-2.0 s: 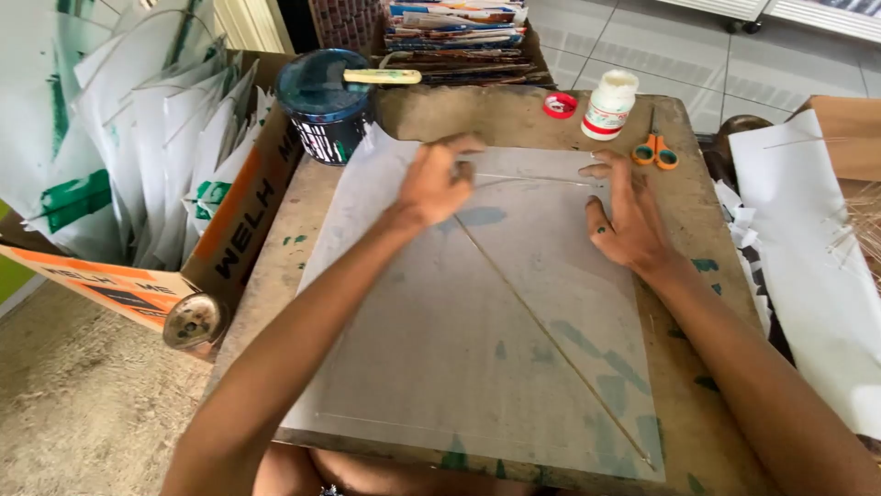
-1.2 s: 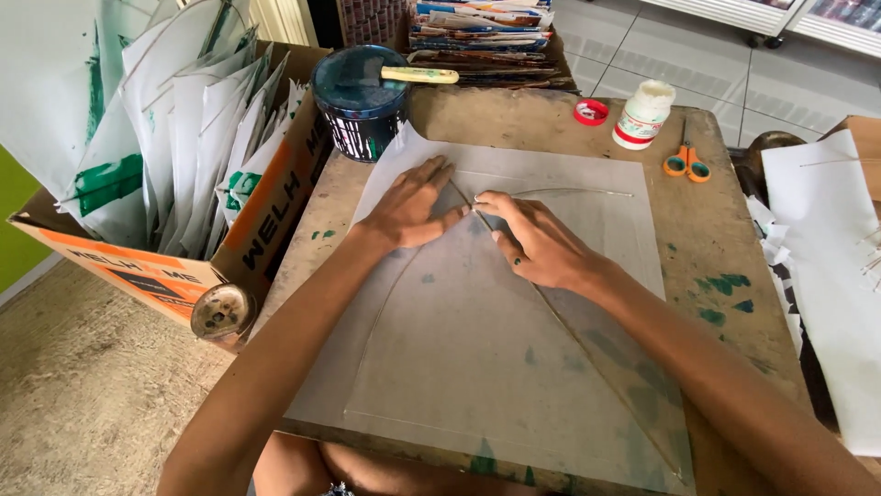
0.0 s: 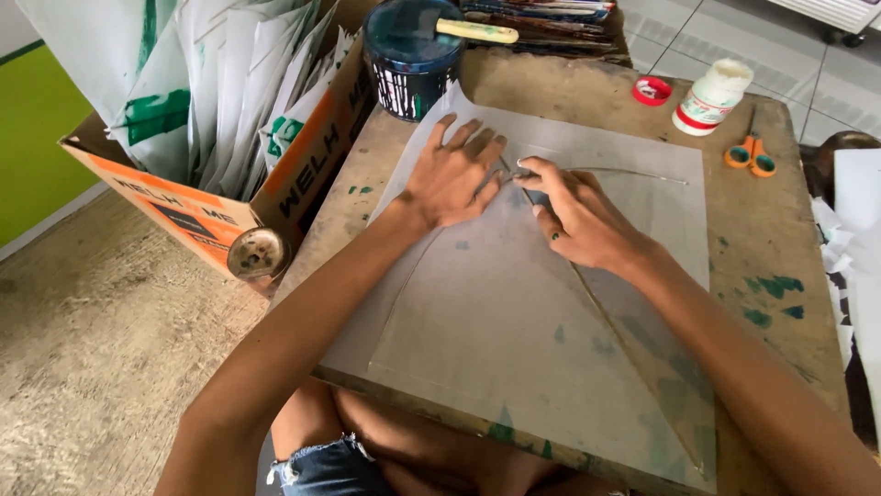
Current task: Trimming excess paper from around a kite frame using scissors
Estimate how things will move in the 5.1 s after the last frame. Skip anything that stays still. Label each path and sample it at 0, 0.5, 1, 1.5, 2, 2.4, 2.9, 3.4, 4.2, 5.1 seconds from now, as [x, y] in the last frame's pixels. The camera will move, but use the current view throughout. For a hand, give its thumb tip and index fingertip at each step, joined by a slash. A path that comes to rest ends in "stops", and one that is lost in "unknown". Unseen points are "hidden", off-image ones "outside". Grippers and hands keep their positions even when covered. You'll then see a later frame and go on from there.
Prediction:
bamboo kite frame: [567, 260] [566, 261] [577, 270] [577, 275] [577, 278] [577, 277] [576, 279] [574, 276] [559, 271] [556, 277]
left hand: [501, 176]/[502, 146] [485, 180]/[498, 174] [520, 192]/[526, 183] [531, 179]/[534, 176] [529, 177]/[533, 177] [529, 175]/[531, 179] [528, 175]/[532, 179] [546, 145]/[553, 141] [578, 136]/[582, 124] [595, 117]/[591, 115]
right hand: [537, 206]/[518, 162] [541, 213]/[525, 163] [566, 201]/[562, 150] [583, 196]/[585, 156] [601, 195]/[592, 155] [596, 191]/[580, 157] [593, 196]/[576, 168] [625, 167]/[620, 126] [605, 146]/[601, 101] [644, 136]/[637, 105]

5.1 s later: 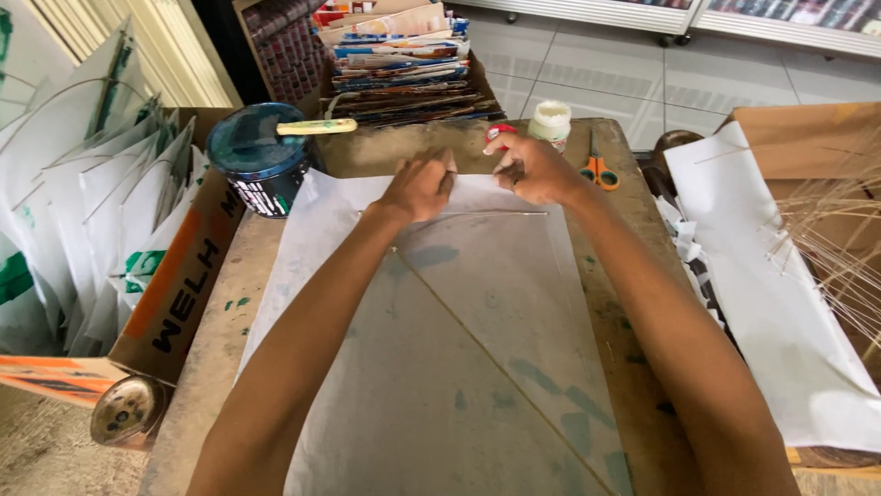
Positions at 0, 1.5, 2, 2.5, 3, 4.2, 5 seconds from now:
left hand: [455, 176]/[453, 173] [452, 180]/[447, 186] [447, 171]/[439, 177] [435, 155]/[421, 166] [437, 153]/[421, 168] [446, 167]/[432, 156] [515, 225]/[520, 217]
right hand: [500, 183]/[486, 158] [526, 187]/[524, 158] [532, 175]/[530, 143] [534, 165]/[534, 131] [535, 162]/[536, 129] [545, 179]/[543, 145] [549, 190]/[542, 157]

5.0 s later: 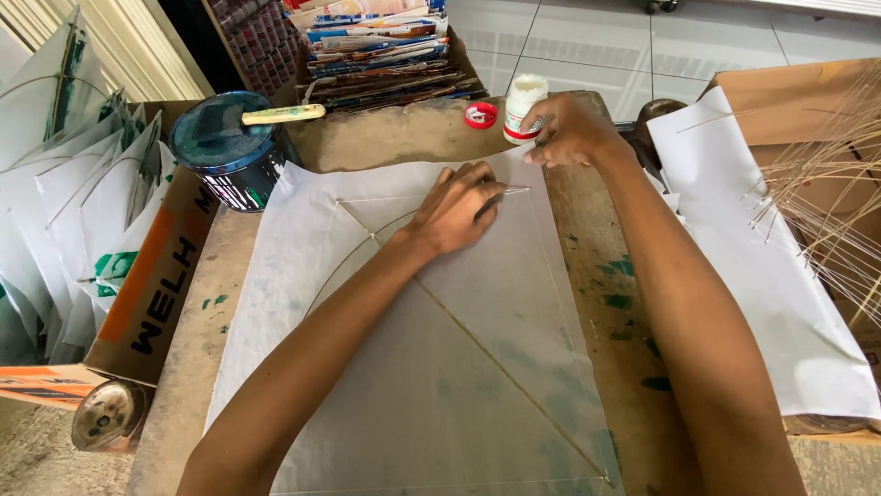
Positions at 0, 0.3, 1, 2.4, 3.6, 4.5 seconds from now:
translucent white paper sheet: [413, 320] [412, 322] [413, 320] [409, 327] [376, 346] [380, 345]
bamboo kite frame: [450, 317] [449, 318] [447, 313] [440, 319] [418, 335] [417, 334]
left hand: [495, 206]/[501, 198] [492, 203]/[506, 185] [493, 194]/[505, 167] [493, 192]/[515, 160] [501, 255]/[500, 217] [470, 232]/[473, 200]
right hand: [528, 168]/[520, 134] [527, 157]/[525, 131] [523, 136]/[523, 104] [524, 139]/[527, 111] [518, 238]/[508, 218] [542, 216]/[528, 198]

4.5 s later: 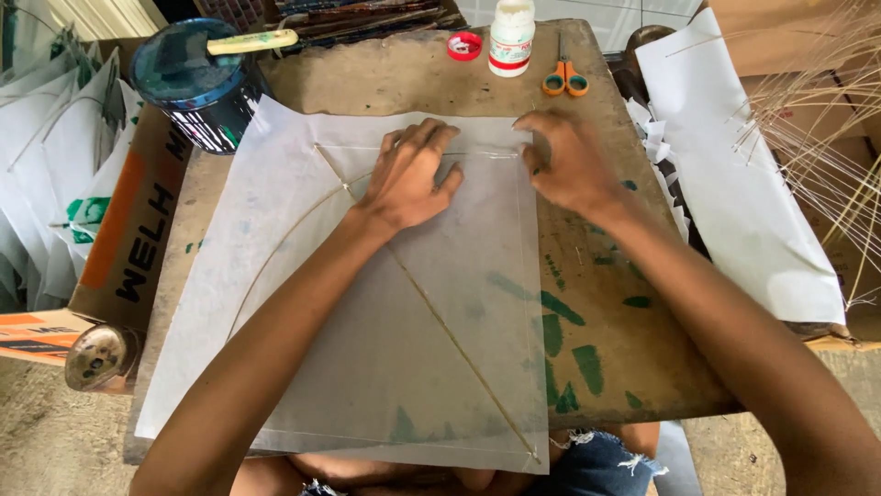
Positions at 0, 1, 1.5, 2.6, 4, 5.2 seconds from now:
left hand: [455, 167]/[457, 134] [466, 159]/[473, 155] [472, 163]/[479, 159] [484, 179]/[498, 152] [479, 180]/[492, 162] [469, 181]/[489, 162]
right hand: [527, 147]/[513, 129] [517, 119]/[509, 89] [519, 119]/[525, 92] [518, 123]/[523, 99] [526, 182]/[483, 124] [528, 180]/[504, 113]

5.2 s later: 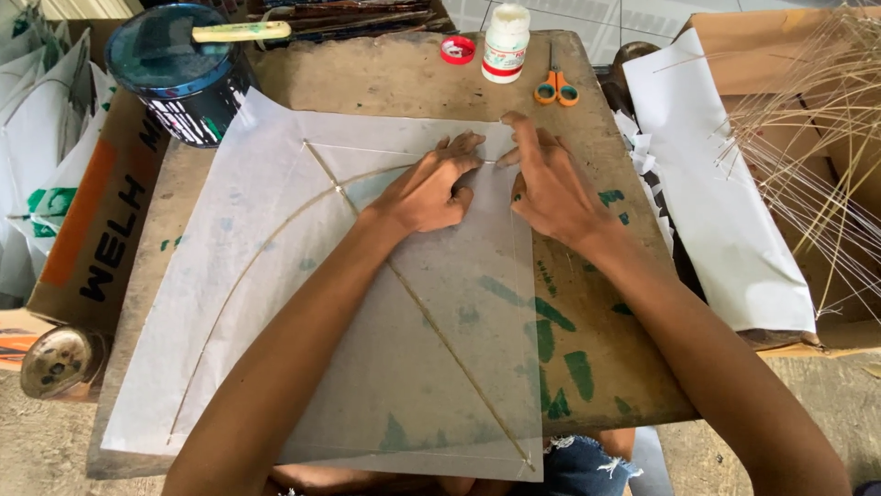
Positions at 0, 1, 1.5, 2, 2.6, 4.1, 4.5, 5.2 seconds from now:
translucent white paper sheet: [351, 287] [357, 257] [359, 253] [360, 256] [359, 259] [359, 261] [359, 260] [356, 274]
right hand: [524, 189]/[504, 121] [529, 185]/[504, 126] [527, 185]/[507, 123] [526, 186]/[506, 126] [525, 186]/[507, 127] [528, 190]/[510, 132] [524, 191]/[505, 133] [539, 174]/[520, 114]

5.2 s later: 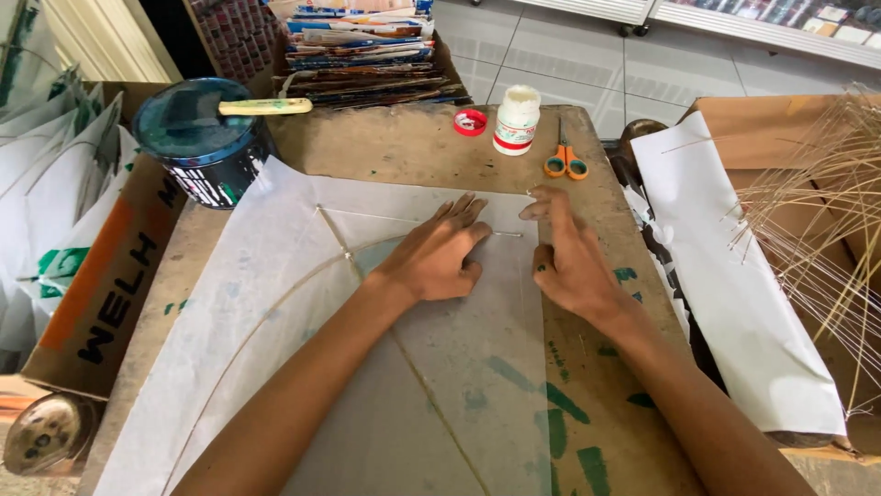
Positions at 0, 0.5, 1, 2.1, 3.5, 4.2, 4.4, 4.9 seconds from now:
translucent white paper sheet: [358, 347] [357, 367] [350, 375] [340, 366] [341, 381] [330, 366] stops
bamboo kite frame: [401, 347] [410, 357] [397, 358] [392, 356] [385, 372] [359, 379] stops
orange-handled scissors: [564, 154] [564, 154] [564, 154] [564, 154] [564, 154] [565, 157] [564, 156] [593, 167]
left hand: [473, 264]/[486, 234] [425, 243]/[440, 216] [329, 284]/[343, 250] [417, 219]/[416, 217] [354, 261]/[359, 264] [536, 183]/[525, 169] [561, 182]/[552, 186] [561, 182]/[564, 153]
right hand: [549, 252]/[531, 194] [524, 257]/[501, 212] [430, 323]/[410, 284] [503, 215]/[505, 197] [421, 260]/[409, 251] [578, 168]/[579, 152] [577, 172]/[574, 159] [605, 188]/[607, 154]

